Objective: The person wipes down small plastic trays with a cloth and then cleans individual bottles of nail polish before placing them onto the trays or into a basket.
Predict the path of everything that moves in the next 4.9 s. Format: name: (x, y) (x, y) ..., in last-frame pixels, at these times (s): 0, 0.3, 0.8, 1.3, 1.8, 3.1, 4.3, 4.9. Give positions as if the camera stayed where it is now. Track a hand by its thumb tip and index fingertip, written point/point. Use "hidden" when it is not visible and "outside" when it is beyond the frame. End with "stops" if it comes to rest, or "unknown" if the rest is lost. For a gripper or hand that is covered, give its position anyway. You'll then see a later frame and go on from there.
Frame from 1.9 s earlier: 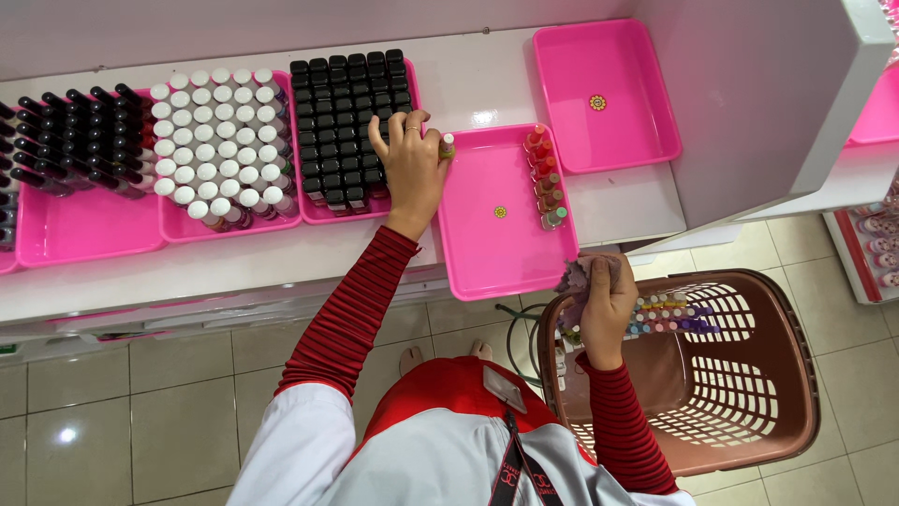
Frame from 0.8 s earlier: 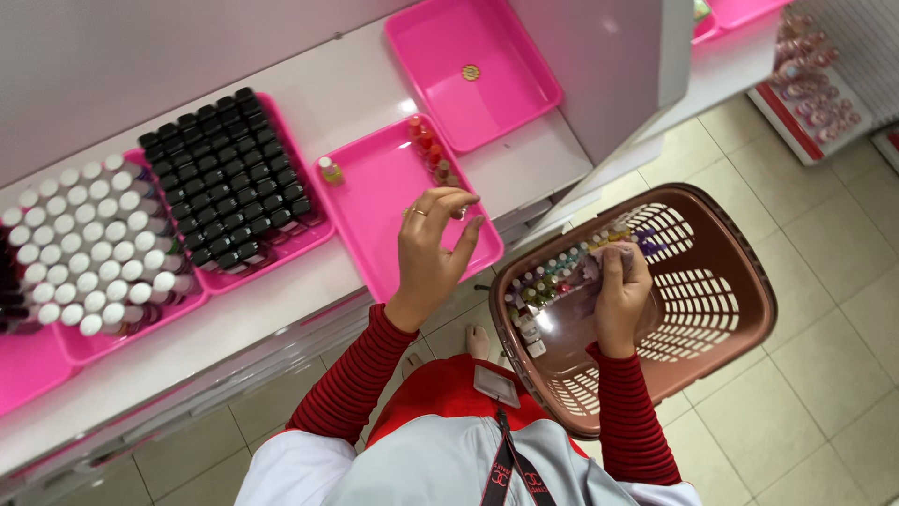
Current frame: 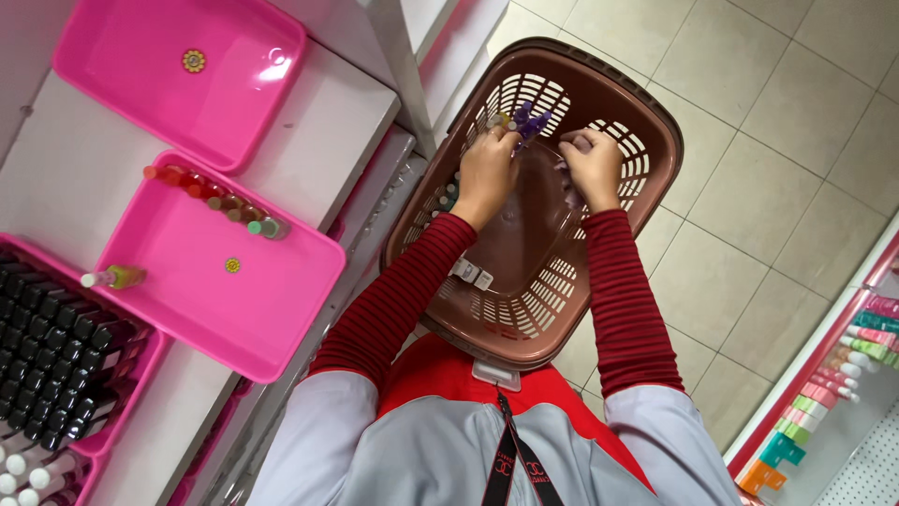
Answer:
mauve cloth: (572, 176) (546, 185) (536, 194) (562, 140) (421, 215) (257, 387) (275, 374) (275, 365)
purple nail polish bottle: (524, 134) (531, 126) (527, 121) (525, 128) (380, 251) (239, 385) (257, 366) (271, 348)
left hand: (517, 156)/(518, 142) (515, 136)/(519, 130) (515, 135)/(517, 132) (528, 155)/(519, 117) (373, 273)/(381, 245) (253, 391)/(250, 380) (267, 381)/(254, 370) (285, 360)/(257, 343)
right hand: (561, 148)/(561, 138) (541, 136)/(541, 124) (526, 130)/(529, 117) (530, 131)/(534, 114) (442, 196)/(411, 154) (228, 380)/(251, 375) (244, 370)/(249, 359) (242, 330)/(253, 352)

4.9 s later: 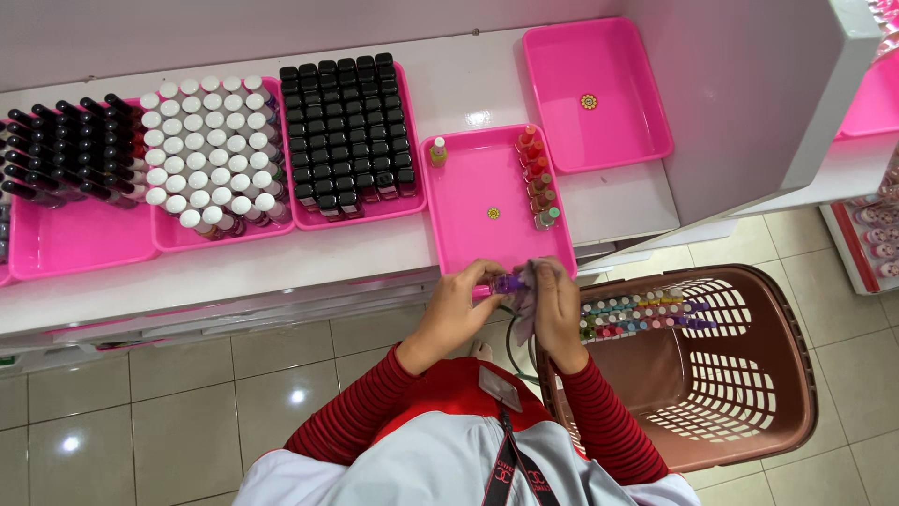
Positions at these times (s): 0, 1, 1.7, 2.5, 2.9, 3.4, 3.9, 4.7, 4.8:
mauve cloth: (528, 298) (608, 297) (617, 309) (716, 373) (699, 352) (688, 336) (713, 334) (704, 312) (680, 305)
purple nail polish bottle: (506, 284) (547, 235) stops
purple nail polish bottle: hidden hidden hidden (685, 317) (685, 317) (685, 318) (704, 319) (652, 293) (627, 292)
left hand: (502, 298)/(505, 273) (549, 252)/(542, 231) (545, 261)/(537, 262) (684, 325)/(694, 317) (677, 310)/(679, 311) (674, 308)/(674, 312) (679, 326)/(700, 312) (631, 298)/(632, 279) (606, 303)/(610, 286)
right hand: (547, 262)/(516, 277) (641, 272)/(617, 294) (642, 284)/(621, 293) (732, 359)/(738, 353) (696, 340)/(702, 335) (689, 327)/(688, 313) (699, 327)/(707, 320) (660, 298)/(668, 282) (632, 295)/(640, 279)

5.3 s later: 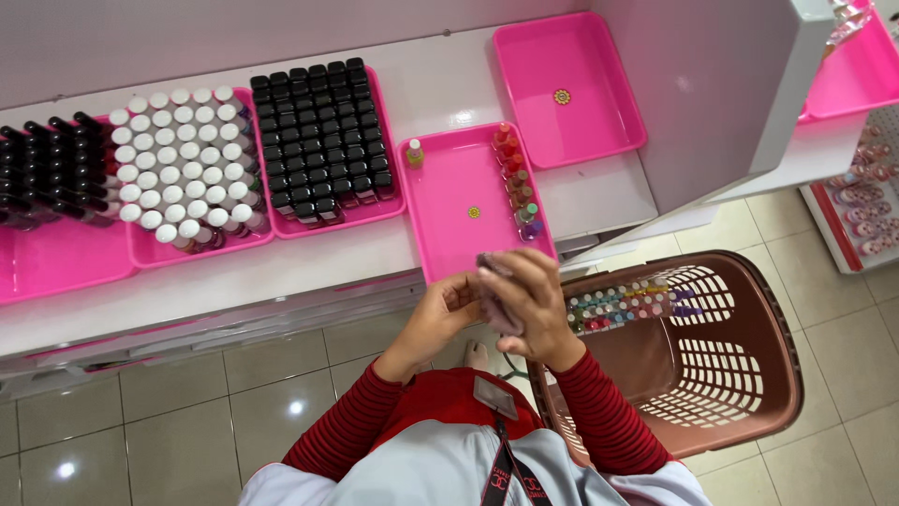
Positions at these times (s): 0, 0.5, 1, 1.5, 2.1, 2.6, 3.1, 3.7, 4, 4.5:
mauve cloth: (497, 298) (480, 317) (488, 305) (475, 318) (566, 298) (572, 296) (559, 298) (560, 298) (567, 303) (656, 340)
purple nail polish bottle: (539, 296) (472, 300) (470, 291) (458, 295) (511, 254) (535, 251) (538, 249) stops
left hand: (502, 300)/(501, 295) (478, 315)/(468, 292) (465, 301)/(467, 284) (463, 308)/(457, 285) (518, 270)/(507, 244) (531, 271)/(523, 251) (537, 267)/(524, 245) (501, 274)/(495, 257) (518, 287)/(517, 274) (617, 327)/(629, 302)
right hand: (498, 356)/(481, 274) (481, 292)/(462, 269) (494, 262)/(471, 262) (468, 279)/(445, 279) (582, 267)/(567, 269) (588, 261)/(573, 263) (566, 258)/(558, 246) (568, 262)/(557, 250) (579, 269)/(566, 258) (667, 313)/(655, 318)

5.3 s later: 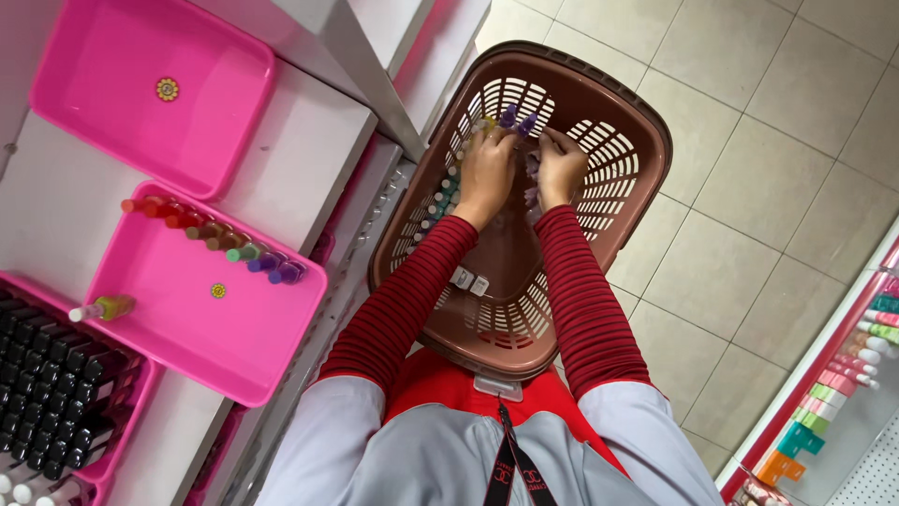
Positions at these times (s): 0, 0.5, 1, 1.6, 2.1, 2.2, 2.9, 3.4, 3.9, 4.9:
mauve cloth: (534, 186) (538, 146) (534, 170) (462, 279) (281, 406) (277, 425) (284, 452) (284, 431) (278, 441) (296, 416)
purple nail polish bottle: (527, 125) (532, 119) (525, 129) (412, 264) (303, 400) (284, 412) (255, 431) (246, 415) (241, 415) (259, 383)
left hand: (510, 155)/(516, 138) (521, 134)/(529, 114) (508, 149)/(511, 108) (404, 286)/(398, 262) (295, 391)/(325, 382) (270, 404)/(301, 400) (247, 461)/(214, 439) (202, 453)/(242, 419) (241, 440)/(201, 430) (251, 400)/(234, 395)
right hand: (537, 137)/(542, 128) (522, 127)/(535, 123) (524, 129)/(536, 124) (428, 257)/(420, 225) (300, 404)/(289, 361) (292, 421)/(256, 393) (268, 425)/(260, 411) (258, 403)/(256, 396) (243, 400)/(241, 396) (245, 383)/(246, 378)

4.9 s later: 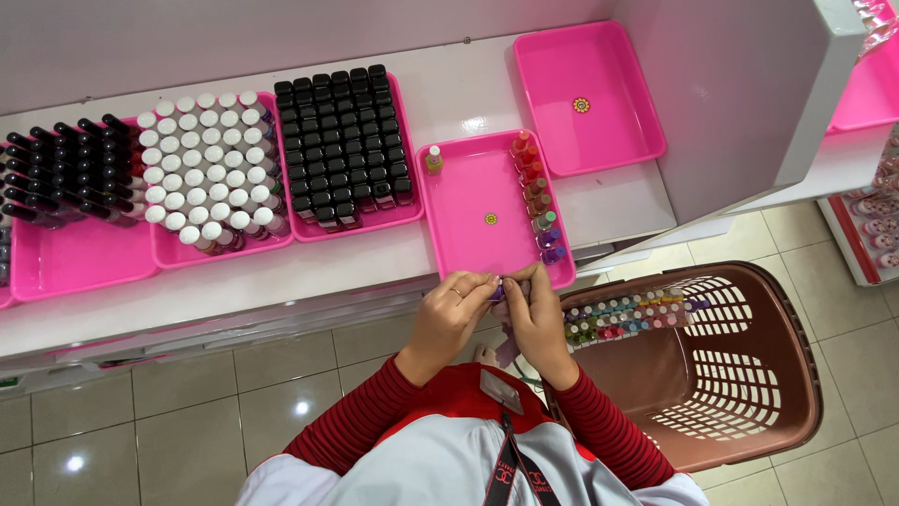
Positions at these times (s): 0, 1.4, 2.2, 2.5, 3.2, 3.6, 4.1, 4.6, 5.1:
mauve cloth: (507, 335) (583, 305) (610, 313) (696, 333) (690, 359) (668, 337) (651, 339) (668, 339) (671, 349)
purple nail polish bottle: (500, 292) (505, 150) (501, 142) stops
left hand: (490, 297)/(497, 284) (505, 163)/(500, 146) (508, 188)/(498, 166) (596, 269)/(598, 253) (693, 320)/(704, 310) (699, 302)/(709, 296) (698, 307)/(693, 298) (702, 308)/(700, 298) (715, 315)/(713, 305)
right hand: (506, 284)/(502, 282) (606, 269)/(599, 265) (627, 292)/(623, 288) (713, 327)/(712, 319) (712, 330)/(715, 323) (694, 310)/(698, 307) (677, 308)/(684, 305) (690, 311)/(695, 304) (691, 320)/(697, 313)

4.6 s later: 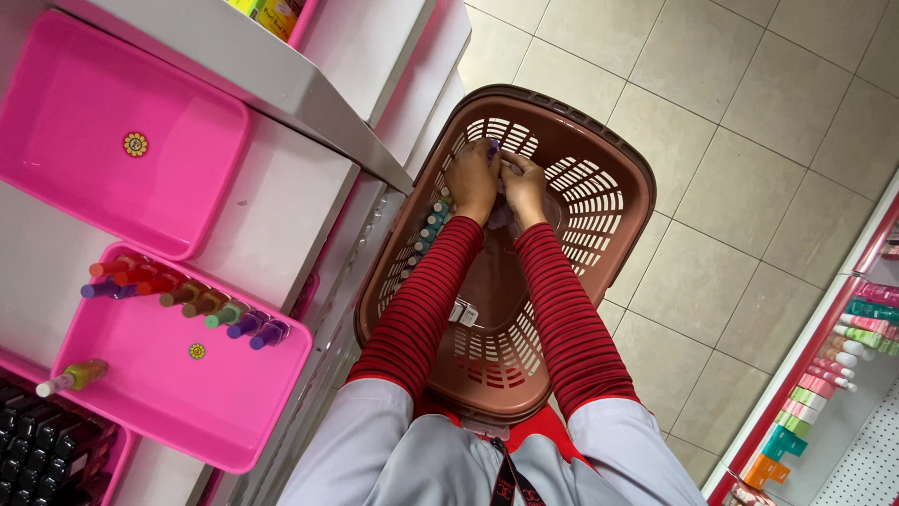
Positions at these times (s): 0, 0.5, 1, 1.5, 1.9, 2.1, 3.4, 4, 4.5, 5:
mauve cloth: (501, 208) (513, 212) (454, 266) (345, 436) (295, 499) (276, 496) outside (242, 482) (247, 471) (262, 484)
purple nail polish bottle: (493, 150) (502, 155) (440, 216) (336, 390) (266, 456) (229, 461) (213, 457) (236, 449) (255, 439) (216, 437)
left hand: (497, 156)/(489, 146) (505, 162)/(496, 154) (435, 249)/(418, 221) (311, 433)/(276, 420) outside outside (201, 502)/outside (225, 492)/(194, 479) (230, 503)/(238, 466) outside/(144, 505)
right hand: (493, 167)/(493, 154) (503, 172)/(504, 157) (430, 243)/(424, 212) (321, 414)/(292, 390) (261, 493)/(226, 470) (236, 487)/(199, 468) (171, 484)/(204, 478) (199, 467)/(226, 459) (204, 458)/(237, 440) (212, 426)/(215, 453)

